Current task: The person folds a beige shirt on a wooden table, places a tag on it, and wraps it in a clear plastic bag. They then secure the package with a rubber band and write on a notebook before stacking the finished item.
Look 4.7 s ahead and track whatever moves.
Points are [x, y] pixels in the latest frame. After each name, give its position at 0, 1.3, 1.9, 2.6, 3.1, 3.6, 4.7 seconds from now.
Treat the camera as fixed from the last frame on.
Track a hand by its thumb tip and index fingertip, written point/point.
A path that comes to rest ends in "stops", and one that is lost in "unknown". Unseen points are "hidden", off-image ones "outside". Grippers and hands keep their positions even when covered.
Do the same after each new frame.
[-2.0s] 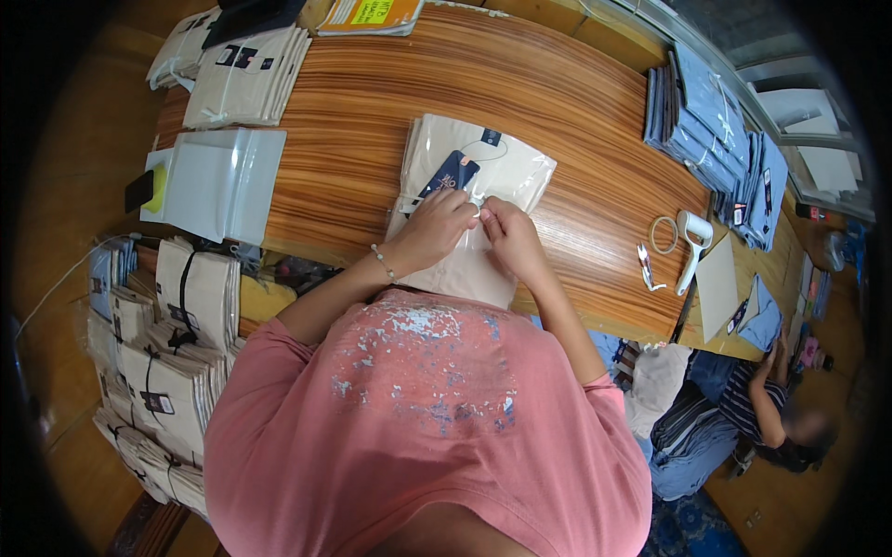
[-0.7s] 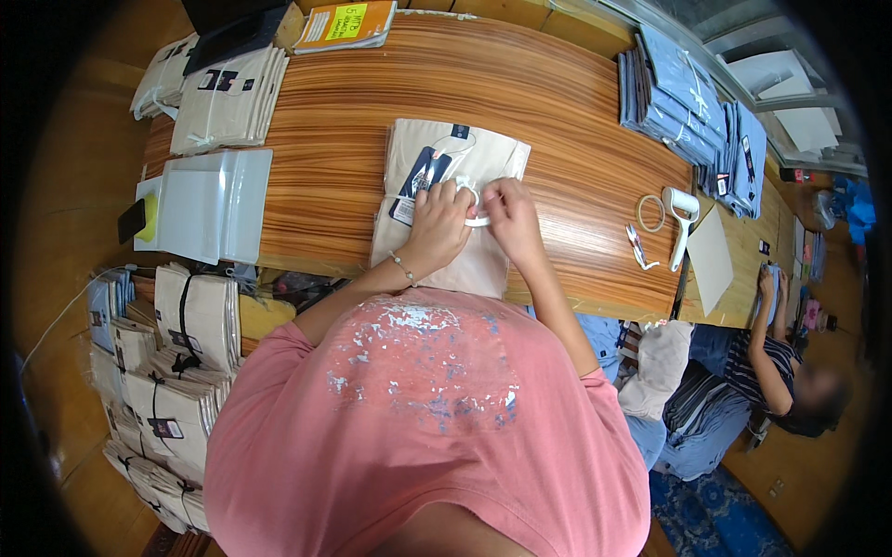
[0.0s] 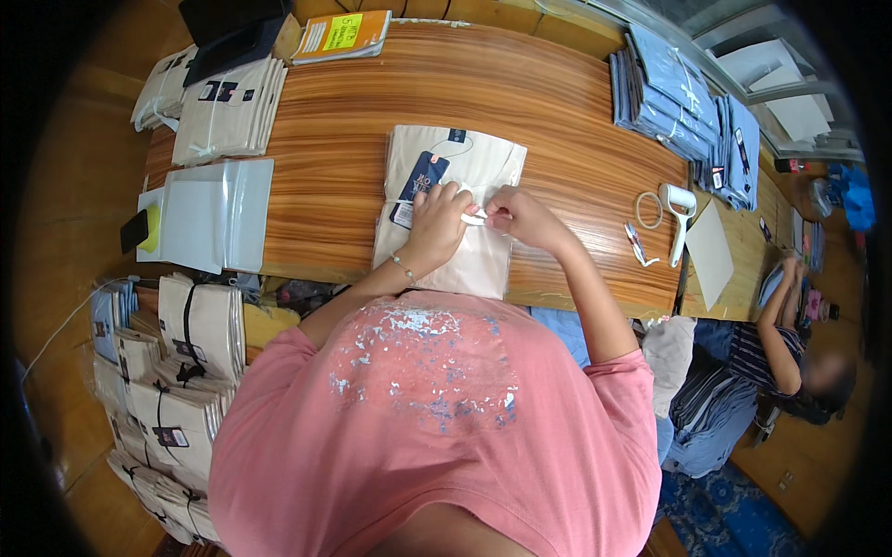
white tying strip: [472, 217] [473, 216] [483, 197] [498, 204] [513, 207] [510, 192] [510, 207]
left hand: [463, 213]/[470, 208] [469, 210]/[469, 205] [482, 169]/[483, 194] [492, 213]/[492, 200] [507, 207]/[513, 202] [507, 200]/[493, 203] [506, 201]/[521, 201]
right hand: [490, 216]/[492, 217] [488, 205]/[489, 218] [509, 204]/[514, 212] [493, 212]/[492, 210] [503, 210]/[502, 215] [530, 186]/[519, 193] [496, 205]/[492, 195]

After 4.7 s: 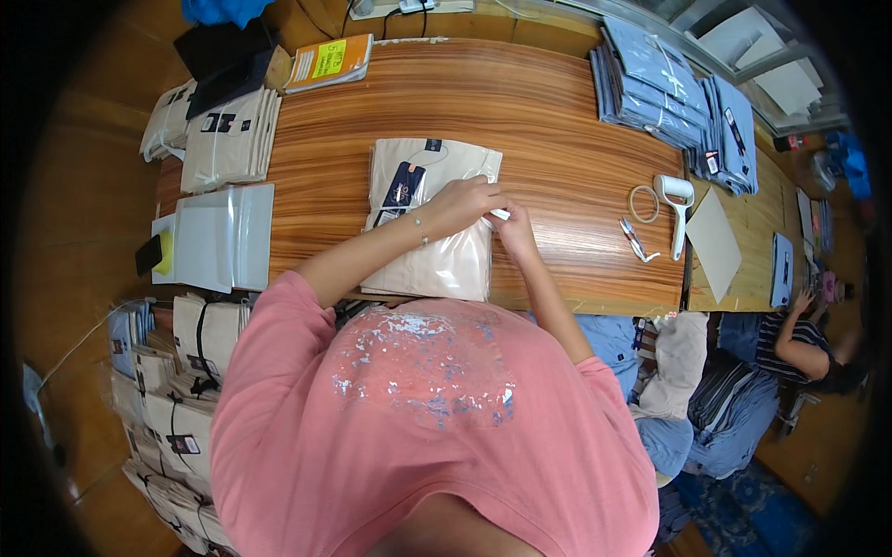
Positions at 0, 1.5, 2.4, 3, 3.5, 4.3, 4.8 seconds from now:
bundle of bagged beige shirts: [432, 216] [440, 216] [447, 189] [454, 194] [529, 212] [581, 204] [581, 204]
white tying strip: [498, 213] [468, 230] [448, 249] [490, 242] [530, 208] [584, 205] [584, 205]
orange notebook: [329, 61] [329, 61] [329, 61] [329, 61] [329, 61] [351, 89] [399, 189]
left hand: [491, 208]/[506, 207] [471, 247]/[474, 202] [390, 226]/[367, 188] [399, 244]/[397, 201] [464, 186]/[458, 165] [371, 109]/[378, 89] [342, 190]/[332, 175]
right hand: [485, 213]/[481, 204] [494, 234]/[492, 231] [489, 239]/[500, 202] [495, 233]/[499, 209] [576, 198]/[573, 201] [477, 226]/[478, 209] [462, 216]/[468, 191]

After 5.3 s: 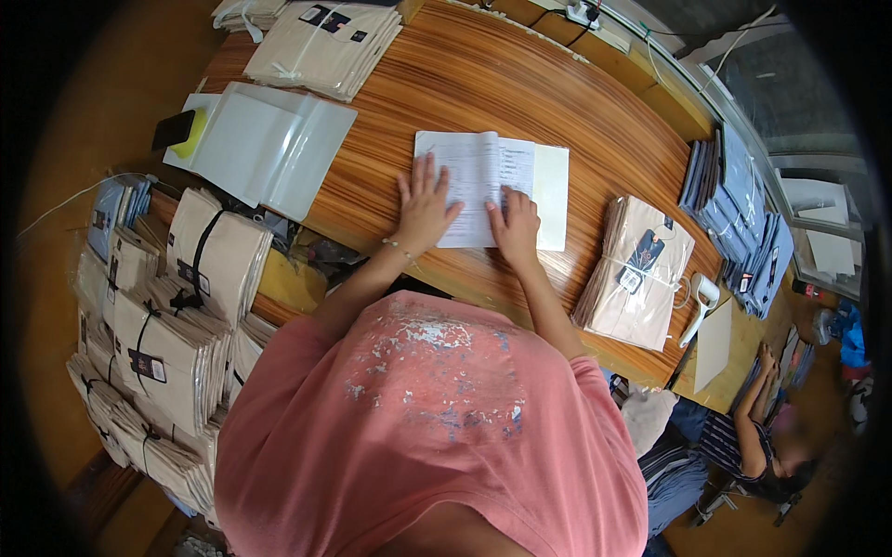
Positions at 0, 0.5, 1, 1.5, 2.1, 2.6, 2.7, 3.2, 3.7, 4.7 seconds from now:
black pen: hidden [493, 196] [549, 216] [538, 196] [536, 205] [539, 205] [537, 204] [536, 203] [535, 204] [494, 194]
left hand: [462, 200]/[446, 167] [555, 195]/[569, 182] [497, 219]/[507, 213] [498, 260]/[519, 247] [498, 261]/[514, 241] [499, 261]/[515, 241] [498, 262]/[514, 241] [499, 261]/[515, 240] [499, 260]/[514, 240] [410, 168]/[409, 167]
right hand: [494, 204]/[506, 189] [497, 248]/[506, 242] [551, 208]/[553, 212] [515, 175]/[516, 174] [511, 187]/[515, 185] [512, 187]/[516, 186] [512, 187]/[516, 186] [514, 187]/[518, 186] [514, 186]/[518, 186] [486, 216]/[499, 203]

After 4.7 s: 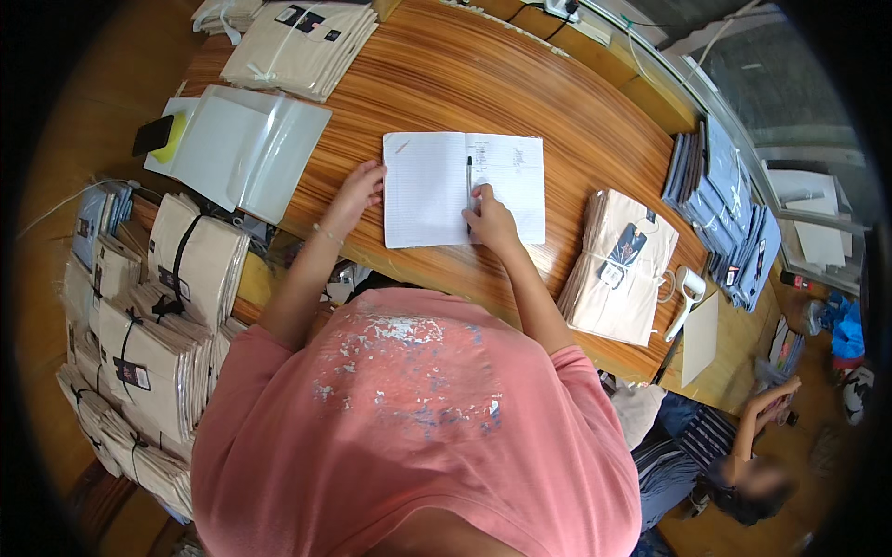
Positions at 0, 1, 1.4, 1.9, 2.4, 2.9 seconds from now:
bundle of bagged beige shirts: [620, 266] [620, 266] [612, 263] [502, 298] hidden hidden
white tying strip: [623, 269] [623, 269] [620, 261] [506, 298] hidden hidden
orange notebook: [464, 189] [461, 29] [451, 21] [451, 21] hidden hidden
left hand: [383, 167]/[384, 166] [427, 62]/[453, 50] [598, 237]/[569, 202] [472, 264]/[469, 251] [523, 385]/[544, 345] [479, 269]/[484, 235]
right hand: [463, 213]/[475, 199] [593, 337]/[596, 326] [644, 282]/[654, 277] [556, 309]/[539, 301] unknown

